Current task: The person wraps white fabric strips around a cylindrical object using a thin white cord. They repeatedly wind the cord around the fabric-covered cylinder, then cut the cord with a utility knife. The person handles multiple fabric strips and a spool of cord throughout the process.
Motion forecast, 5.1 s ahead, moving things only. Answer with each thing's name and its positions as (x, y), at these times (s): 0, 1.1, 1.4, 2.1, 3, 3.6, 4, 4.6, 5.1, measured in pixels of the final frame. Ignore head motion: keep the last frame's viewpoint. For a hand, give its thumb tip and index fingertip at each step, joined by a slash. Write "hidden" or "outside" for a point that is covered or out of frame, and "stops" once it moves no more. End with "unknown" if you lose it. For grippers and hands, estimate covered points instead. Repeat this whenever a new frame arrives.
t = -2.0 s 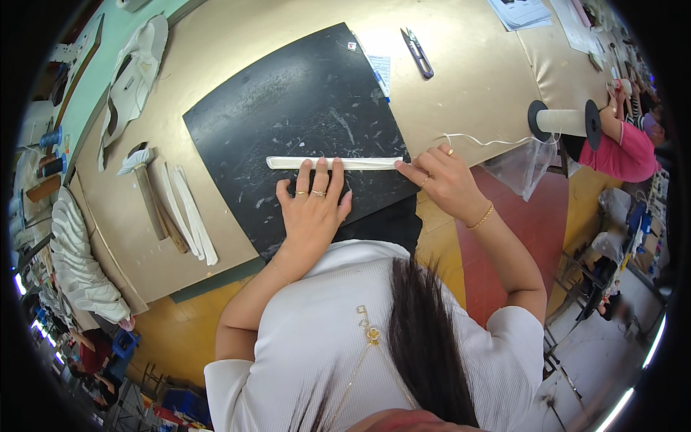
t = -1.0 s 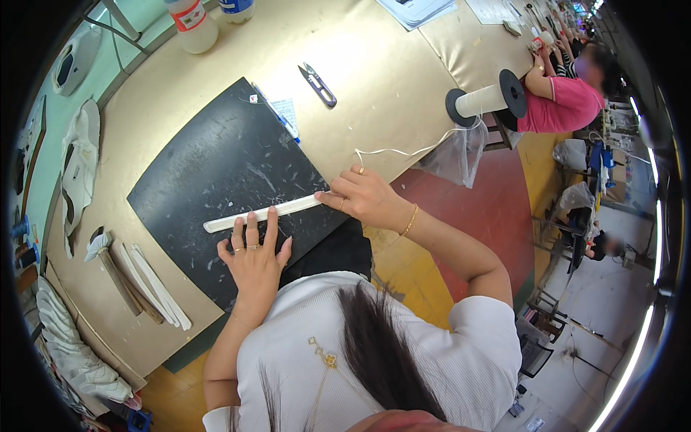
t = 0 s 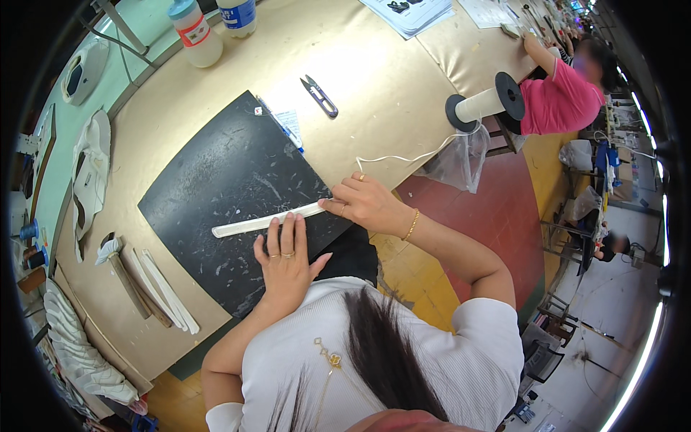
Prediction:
white fabric strip: (270, 221) (269, 221) (272, 219) (275, 219) (273, 217) (272, 221) (267, 233) (304, 199) (307, 203)
purple thread snips: (320, 97) (320, 97) (320, 97) (320, 97) (321, 94) (332, 101) (353, 190) (335, 191) (323, 193)
thin white cord: (383, 158) (383, 157) (384, 157) (388, 159) (372, 160) (372, 160) (372, 160) (368, 151) (366, 150)
left hand: (325, 255)/(297, 217) (296, 248)/(259, 217) (327, 252)/(317, 215) (335, 250)/(326, 215) (307, 220)/(297, 198) (317, 227)/(309, 203) (312, 223)/(310, 212) (308, 199)/(307, 192) (312, 201)/(310, 195)
right hand: (338, 210)/(324, 202) (341, 212)/(326, 203) (342, 208)/(328, 201) (354, 206)/(336, 198) (325, 106)/(326, 86) (339, 102)/(339, 97) (338, 202)/(337, 178) (335, 204)/(331, 184) (324, 203)/(320, 183)

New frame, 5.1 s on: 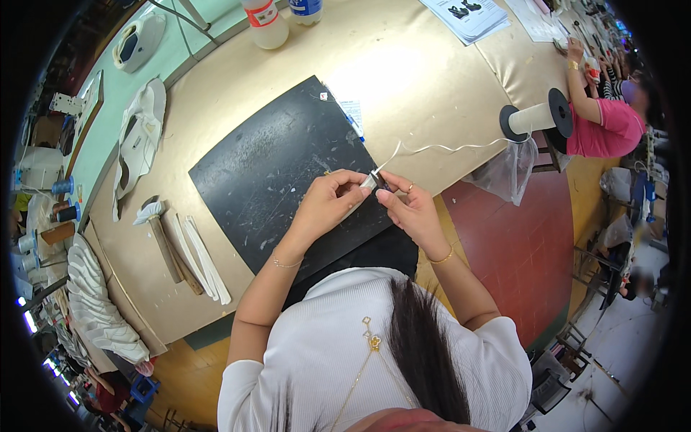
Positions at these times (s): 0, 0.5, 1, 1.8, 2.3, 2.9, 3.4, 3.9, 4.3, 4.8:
white fabric strip: (361, 191) (361, 193) (320, 228) (196, 270) hidden hidden hidden hidden hidden hidden
purple thread snips: (380, 183) (381, 186) (386, 156) (373, 143) stops
thin white cord: (423, 148) (426, 149) (439, 145) stops
bundle of white fabric strips: (202, 259) (202, 259) (202, 259) (202, 259) (204, 248) (214, 250) (206, 268) (210, 252) (214, 261) (211, 258)
left hand: (367, 190)/(365, 184) (365, 194)/(363, 187) (336, 200)/(336, 195) (180, 241)/(183, 238) (215, 246)/(194, 245) (202, 249)/(198, 250) (173, 265)/(173, 266) (186, 242)/(188, 242) (191, 249)/(190, 249) (194, 240)/(191, 247)
right hand: (378, 193)/(375, 174) (376, 194)/(376, 171) (377, 164)/(383, 141) (336, 198)/(326, 183) (341, 188)/(332, 177) (344, 185)/(336, 178) (343, 180)/(334, 174) (341, 182)/(332, 176) (328, 187)/(323, 182) (323, 194)/(318, 185)

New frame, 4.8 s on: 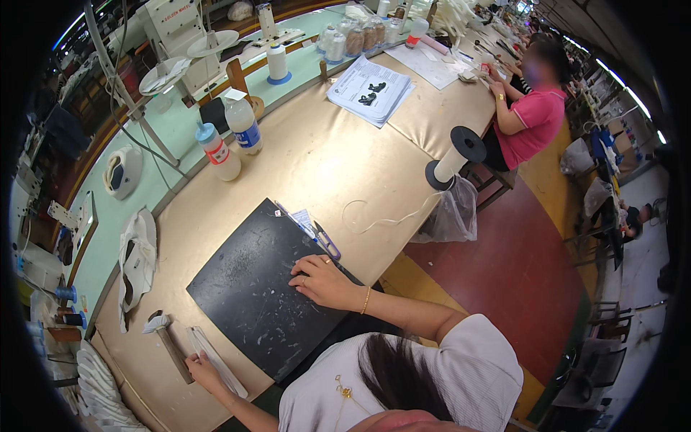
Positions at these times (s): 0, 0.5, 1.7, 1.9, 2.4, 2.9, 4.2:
bundle of white fabric strips: (218, 364) (218, 362) (227, 364) (226, 357) (231, 359) (219, 361) (517, 226)
left hand: (200, 351)/(198, 357) (203, 346)/(197, 352) (221, 353)/(210, 356) (229, 347)/(210, 353) (232, 351)/(224, 357) (214, 350)/(208, 350) (533, 206)/(519, 194)
right hand: (299, 290)/(293, 285) (299, 289)/(291, 282) (310, 280)/(300, 275) (312, 277)/(301, 271) (311, 280)/(301, 275) (309, 281)/(300, 277) (522, 251)/(511, 251)

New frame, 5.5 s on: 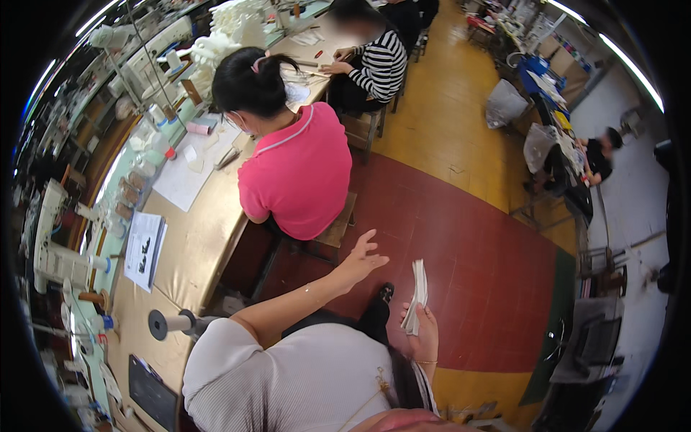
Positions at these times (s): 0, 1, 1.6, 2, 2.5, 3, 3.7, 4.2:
bundle of white fabric strips: (417, 298) (417, 123) (320, 75) (317, 103) (276, 62) (289, 84) (295, 70) (295, 70)
left hand: (385, 256)/(373, 228) (398, 129)/(381, 127) (353, 101)/(340, 111) (354, 108)/(345, 119) (352, 107)/(342, 119) (353, 105)/(344, 115) (346, 103)/(337, 105) (350, 99)/(344, 107)
right hand: (418, 304)/(411, 297) (422, 138)/(413, 138) (330, 83)/(322, 88) (316, 108)/(314, 113) (282, 66)/(277, 71) (301, 89)/(301, 95) (310, 81)/(308, 84) (324, 96)/(322, 100)

